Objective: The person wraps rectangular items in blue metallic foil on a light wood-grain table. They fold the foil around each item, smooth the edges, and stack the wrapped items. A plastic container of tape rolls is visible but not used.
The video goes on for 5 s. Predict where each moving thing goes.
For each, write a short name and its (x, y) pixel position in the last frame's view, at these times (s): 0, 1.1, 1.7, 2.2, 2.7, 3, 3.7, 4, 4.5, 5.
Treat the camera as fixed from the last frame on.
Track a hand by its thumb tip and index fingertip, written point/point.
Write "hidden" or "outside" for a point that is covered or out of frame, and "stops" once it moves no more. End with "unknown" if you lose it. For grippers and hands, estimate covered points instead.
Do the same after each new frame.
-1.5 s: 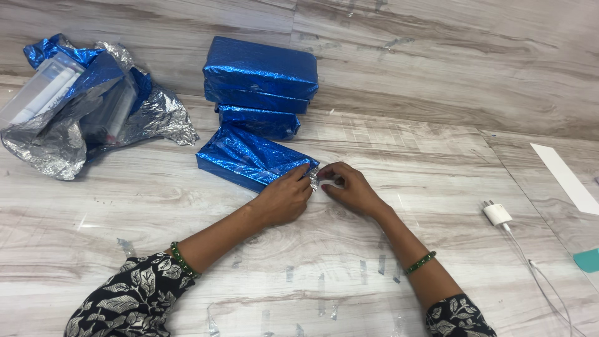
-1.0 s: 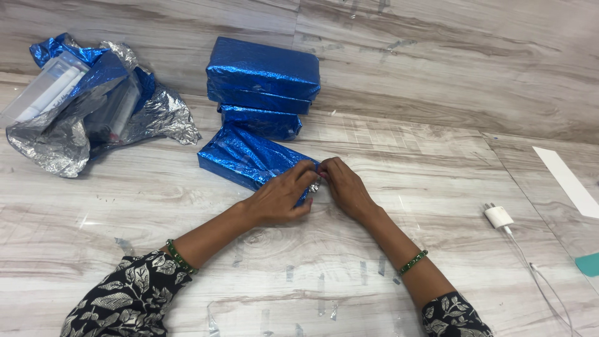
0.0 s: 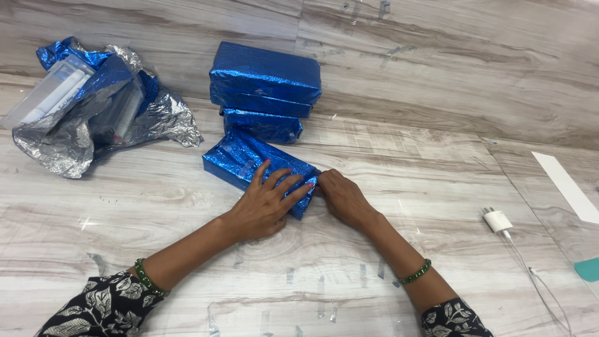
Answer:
blue foil-wrapped box: (260, 170) (281, 171) (277, 176) (278, 176) (308, 184) (318, 183) (323, 174) stops
left hand: (284, 218)/(309, 185) (307, 199)/(303, 187) (308, 213)/(328, 205) (315, 220)/(318, 201) (313, 202)/(305, 169) (322, 202)/(320, 165) (319, 195)/(321, 177) stops
right hand: (317, 191)/(321, 185) (329, 201)/(331, 157) (326, 193)/(332, 182) (327, 208)/(324, 180) (328, 190)/(329, 159) (338, 172)/(338, 161) (377, 214)/(376, 206) (385, 237)/(382, 232) (377, 282)/(373, 276) (375, 278)/(370, 268)

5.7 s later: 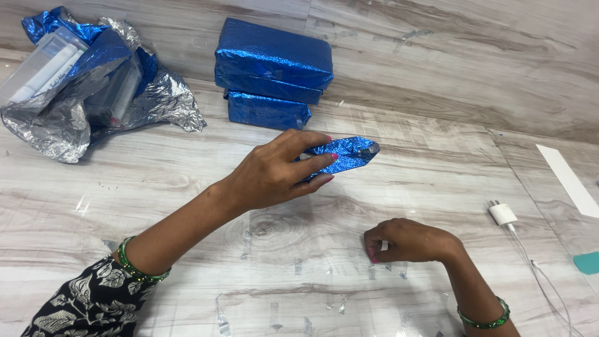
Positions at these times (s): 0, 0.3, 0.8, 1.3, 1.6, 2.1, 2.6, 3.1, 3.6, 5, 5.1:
blue foil-wrapped box: (335, 156) (335, 156) (337, 155) (335, 160) (336, 159) (336, 158) (335, 153) (336, 156) (337, 163) (324, 116) (316, 118)
small piece of clear tape: (372, 263) (371, 261) (366, 210) (353, 166) (341, 156) (338, 151) (338, 146) (340, 146) (342, 151) hidden hidden
left hand: (330, 181)/(333, 159) (331, 181)/(334, 160) (329, 180)/(332, 160) (329, 184)/(332, 165) (330, 184)/(331, 164) (333, 184)/(333, 163) (328, 180)/(336, 165) (329, 181)/(336, 167) (333, 189)/(342, 177) (280, 134)/(254, 97) (282, 133)/(259, 97)
right hand: (374, 263)/(377, 258) (375, 260)/(366, 252) (376, 215)/(363, 201) (362, 181)/(345, 151) (344, 160)/(335, 134) (341, 152)/(329, 122) (340, 130)/(323, 105) (351, 142)/(347, 138) (341, 143)/(344, 144) (378, 111)/(363, 118) (372, 114)/(356, 121)

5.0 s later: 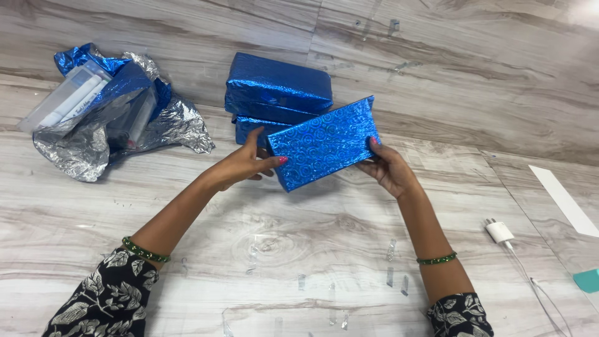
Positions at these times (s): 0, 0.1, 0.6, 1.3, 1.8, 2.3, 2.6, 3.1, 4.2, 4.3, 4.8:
blue foil-wrapped box: (323, 144) (316, 147) (311, 125) (318, 159) (317, 161) (314, 169) (313, 169) (316, 167) (314, 166) (315, 168) (316, 172)
left hand: (282, 162)/(258, 128) (283, 160)/(263, 127) (261, 117)/(243, 102) (299, 168)/(295, 119) (304, 171)/(310, 124) (315, 189)/(325, 142) (315, 186)/(325, 141) (311, 179)/(325, 139) (310, 184)/(319, 132) (309, 188)/(320, 135) (316, 195)/(331, 145)
right hand: (374, 139)/(360, 146) (367, 142)/(353, 149) (361, 151)/(354, 147) (344, 176)/(347, 147) (331, 178)/(339, 139) (341, 162)/(343, 152) (338, 159)/(342, 154) (340, 171)/(341, 159) (337, 170)/(336, 154) (337, 168)/(341, 151) (338, 168)/(342, 160)

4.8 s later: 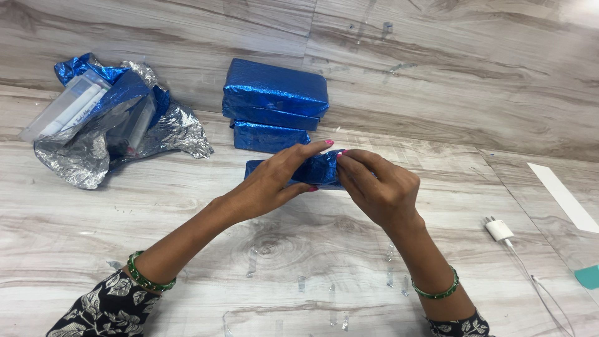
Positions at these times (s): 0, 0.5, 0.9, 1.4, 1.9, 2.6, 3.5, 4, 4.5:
blue foil-wrapped box: (314, 170) (313, 170) (312, 171) (312, 168) (311, 169) (314, 166) (312, 112) (278, 67) (273, 64)
left hand: (314, 194)/(329, 143) (314, 193)/(327, 142) (313, 191)/(329, 143) (307, 186)/(327, 153) (313, 188)/(326, 159) (310, 184)/(322, 152) (246, 109)/(235, 97) (248, 114)/(220, 61) (243, 104)/(215, 56)
right hand: (336, 165)/(340, 157) (340, 163)/(342, 153) (337, 166)/(343, 160) (334, 180)/(333, 164) (326, 177)/(332, 167) (323, 188)/(334, 131) (381, 124)/(384, 107) (331, 80)/(334, 67) (318, 82)/(329, 70)

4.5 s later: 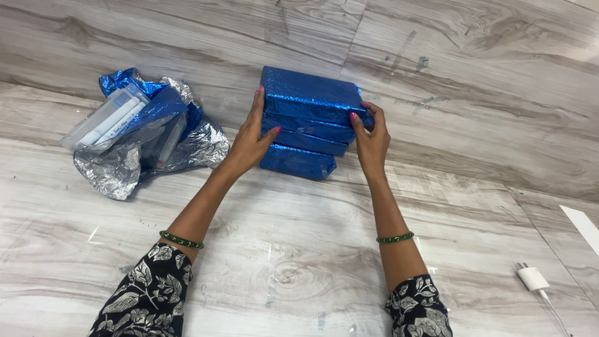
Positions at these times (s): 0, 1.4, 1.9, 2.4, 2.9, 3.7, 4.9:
blue and silver foil sheet: (133, 137) (133, 137) (133, 137) (133, 137) (133, 137) (133, 137) (175, 131)
clear plastic marker case: (108, 119) (108, 119) (108, 119) (108, 119) (108, 119) (108, 119) (139, 82)
left hand: (280, 129)/(260, 85) (274, 110)/(256, 85) (278, 131)/(248, 77) (275, 131)/(254, 97) (277, 135)/(257, 104) (174, 101)/(115, 59) (139, 107)/(128, 81)
right hand: (352, 114)/(362, 104) (349, 116)/(364, 102) (333, 155)/(360, 97) (344, 139)/(362, 98) (335, 143)/(362, 99) (331, 150)/(356, 94) (313, 169)/(317, 122)

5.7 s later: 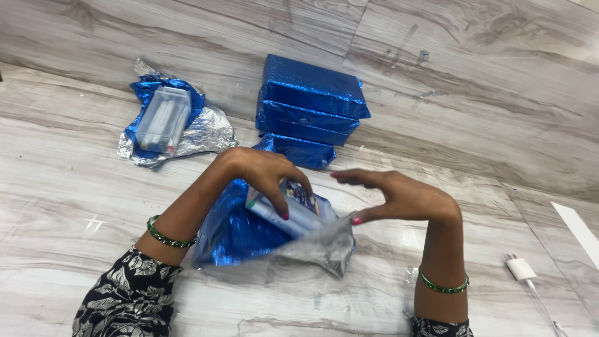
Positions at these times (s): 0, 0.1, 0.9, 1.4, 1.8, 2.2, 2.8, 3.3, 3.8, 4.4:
blue and silver foil sheet: (267, 229) (268, 236) (304, 255) (303, 256) (298, 251) (300, 250) (331, 198) (299, 253) (272, 249) (301, 250)
clear plastic marker case: (288, 208) (308, 205) (397, 202) (417, 207) (417, 207) (417, 207) (417, 207) (417, 207) (417, 207) (399, 197)
left hand: (281, 219)/(308, 192) (290, 214)/(315, 180) (323, 264)/(338, 215) (322, 258)/(322, 215) (313, 228)/(306, 191) (266, 185)/(252, 149) (243, 137)/(230, 123) (200, 220)/(240, 182) (296, 274)/(304, 228) (299, 264)/(308, 226)
right hand: (354, 229)/(334, 176) (355, 224)/(338, 161) (381, 206)/(392, 168) (325, 224)/(321, 190) (354, 222)/(356, 181) (364, 206)/(364, 188) (419, 165)/(422, 160) (423, 264)/(376, 238) (324, 260)/(321, 223) (380, 222)/(395, 172)

